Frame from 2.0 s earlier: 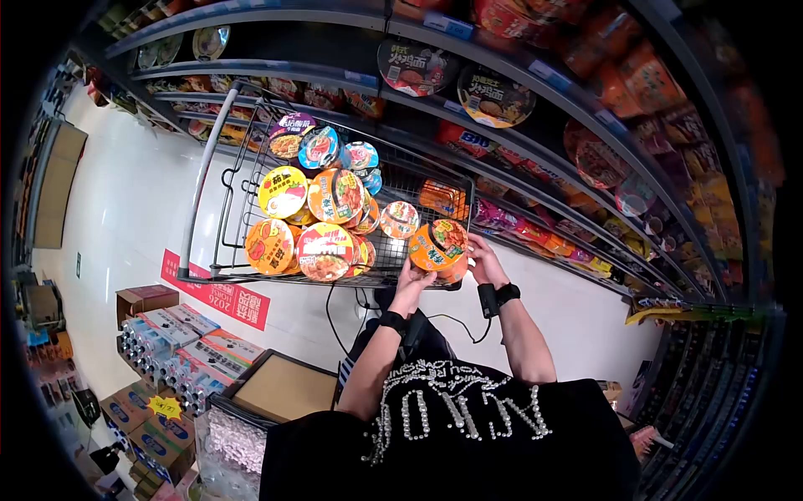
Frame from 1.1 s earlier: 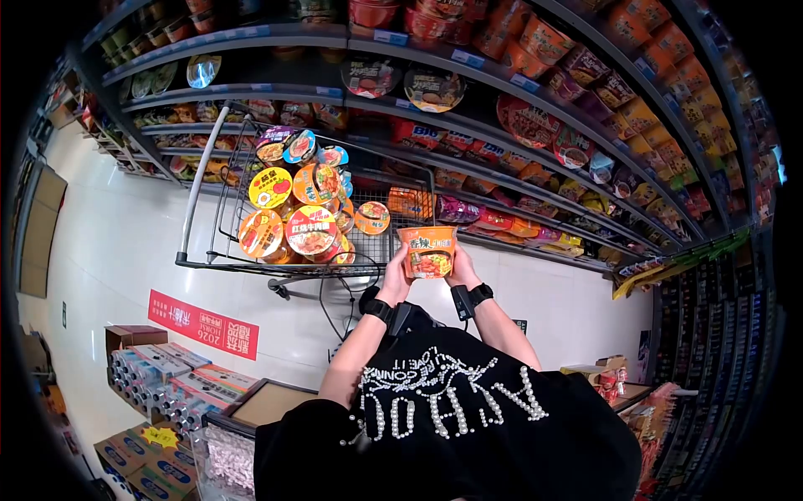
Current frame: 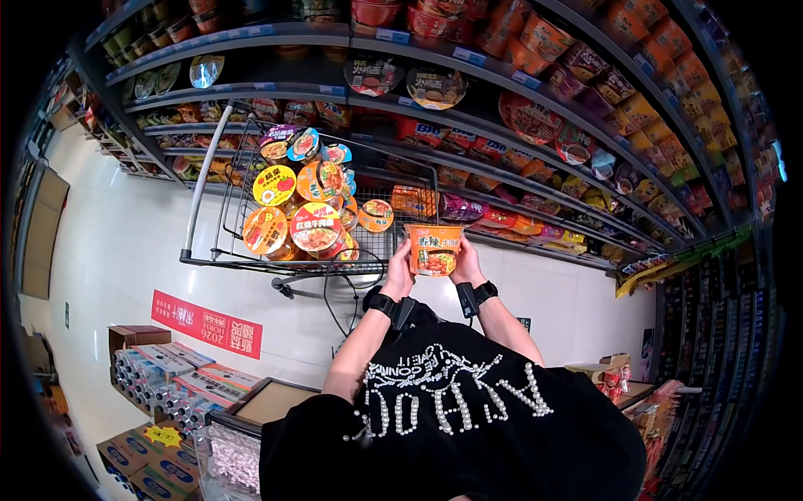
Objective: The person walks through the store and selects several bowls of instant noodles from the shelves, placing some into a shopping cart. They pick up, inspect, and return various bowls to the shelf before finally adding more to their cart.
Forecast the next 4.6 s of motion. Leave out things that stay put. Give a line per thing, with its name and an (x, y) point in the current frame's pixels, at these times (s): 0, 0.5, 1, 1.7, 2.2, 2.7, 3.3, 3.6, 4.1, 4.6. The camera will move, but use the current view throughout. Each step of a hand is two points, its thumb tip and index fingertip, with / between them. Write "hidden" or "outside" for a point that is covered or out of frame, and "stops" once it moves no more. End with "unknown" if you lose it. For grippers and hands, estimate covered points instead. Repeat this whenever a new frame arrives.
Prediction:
orange instant noodle bowl: (434, 249) (435, 250) (436, 250) (450, 199) (501, 51) (495, 28) (497, 23) (494, 28) (487, 34) (484, 39)
left hand: (408, 238)/(416, 235) (408, 238)/(417, 235) (409, 239)/(419, 236) (441, 181)/(443, 180) (508, 34)/(498, 31) (508, 20)/(486, 22) (508, 15)/(490, 25) (499, 21)/(490, 29) (489, 35)/(476, 26) (482, 34)/(471, 12)
right hand: (462, 230)/(444, 227) (461, 230)/(445, 227) (462, 232)/(446, 229) (483, 194)/(470, 191) (525, 48)/(522, 47) (517, 24)/(513, 36) (508, 22)/(506, 32) (503, 27)/(502, 36) (491, 38)/(505, 49) (494, 47)/(503, 50)

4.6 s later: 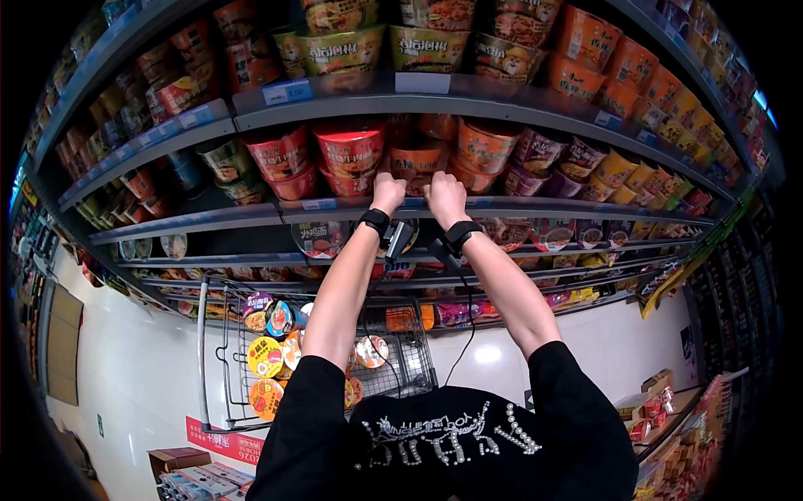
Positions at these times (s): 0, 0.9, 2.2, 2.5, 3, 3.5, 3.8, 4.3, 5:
orange instant noodle bowl: (371, 352) (371, 352) (380, 349) (389, 335) (425, 348) (430, 344) (428, 350) (430, 349) (423, 293)
left hand: (408, 173)/(390, 146) (381, 300)/(377, 291) (387, 370)/(378, 369) (381, 355)/(375, 349) (411, 345)/(402, 335) (403, 341)/(413, 330) (401, 350)/(414, 338) (404, 349)/(414, 338) (409, 291)/(406, 274)
right hand: (427, 182)/(438, 181) (414, 299)/(411, 283) (390, 338)/(376, 329) (411, 332)/(394, 319) (449, 328)/(441, 325) (459, 323)/(444, 322) (457, 328)/(441, 328) (458, 328)/(443, 329) (455, 276)/(439, 272)

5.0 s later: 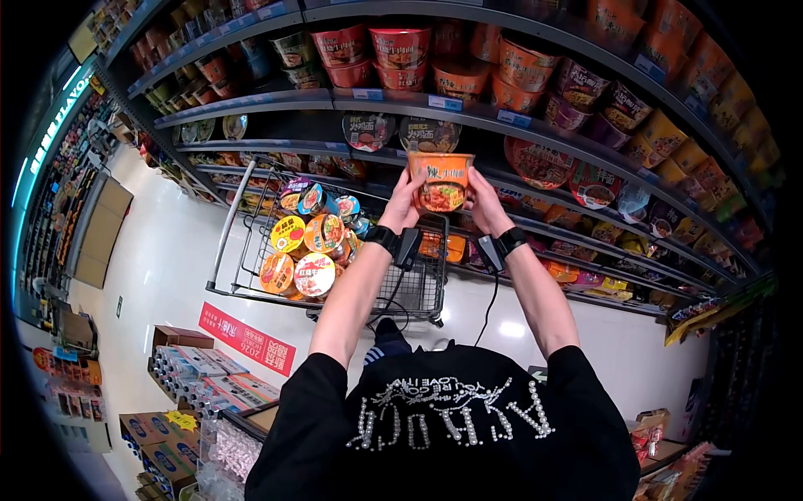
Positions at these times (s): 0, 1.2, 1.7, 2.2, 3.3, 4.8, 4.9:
orange instant noodle bowl: (439, 182) (465, 52) (465, 52) (465, 52) (465, 52) hidden hidden
wire shopping cart: (334, 248) (334, 248) (332, 246) (325, 245) (308, 241) (201, 263) (220, 217)
left hand: (421, 166)/(425, 156) (442, 114)/(442, 107) (347, 247)/(350, 238) (252, 244)/(262, 240) (254, 220)/(262, 227) (222, 252)/(225, 255) (223, 264)/(227, 266)
right hand: (471, 169)/(459, 166) (483, 81)/(490, 71) (443, 267)/(441, 265) (380, 299)/(380, 296) (358, 295)/(361, 296) (242, 331)/(254, 325) (245, 328)/(258, 324)

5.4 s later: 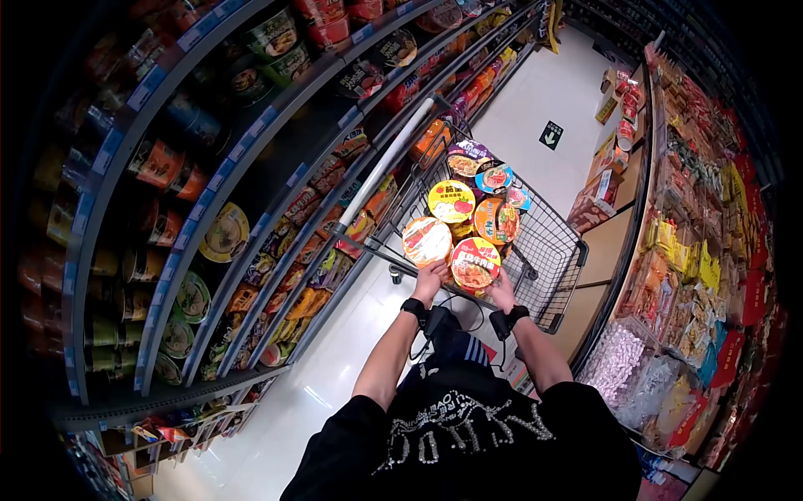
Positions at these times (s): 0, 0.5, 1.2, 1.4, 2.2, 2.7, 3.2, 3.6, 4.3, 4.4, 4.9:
red and yellow noodle bowl: (476, 263) (468, 232) (410, 198) (393, 194) (381, 198) (364, 166) (243, 37) (149, 23) (169, 30) stops
left hand: (444, 271)/(445, 256) (459, 247)/(446, 216) (369, 177)/(382, 174) (345, 176)/(365, 175) (330, 185)/(359, 187) (314, 159)/(328, 156) (181, 58)/(194, 43) (116, 47)/(111, 40) (136, 65)/(138, 67) (134, 64)/(132, 61) (364, 182)/(366, 176)
right hand: (485, 286)/(491, 262) (475, 251)/(476, 230) (427, 186)/(426, 183) (406, 185)/(405, 180) (398, 190)/(400, 179) (383, 157)/(381, 149) (244, 12)/outside (135, 29)/outside (183, 21)/(202, 3) (216, 23)/(225, 16) (437, 216)/(432, 215)

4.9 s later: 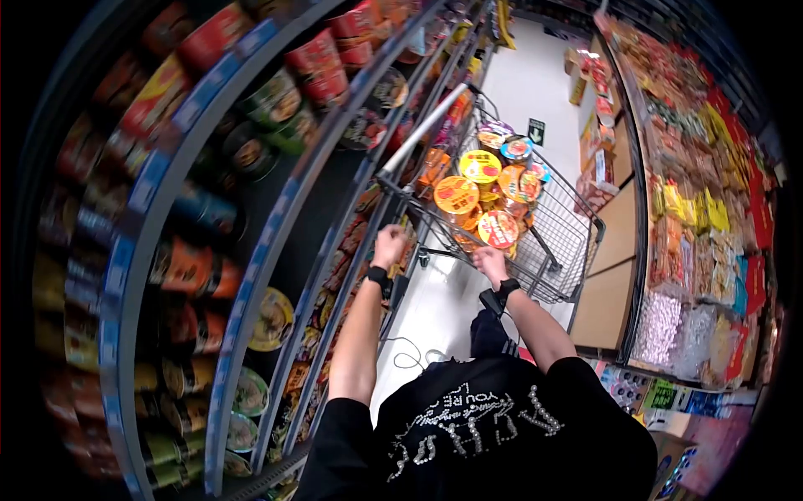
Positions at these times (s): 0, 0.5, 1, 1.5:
left hand: (402, 231)/(402, 225) (494, 212)/(490, 202) (511, 201)/(502, 181) (514, 219)/(501, 199)
right hand: (479, 247)/(474, 247) (542, 215)/(537, 213) (533, 194)/(529, 182) (537, 213)/(532, 201)

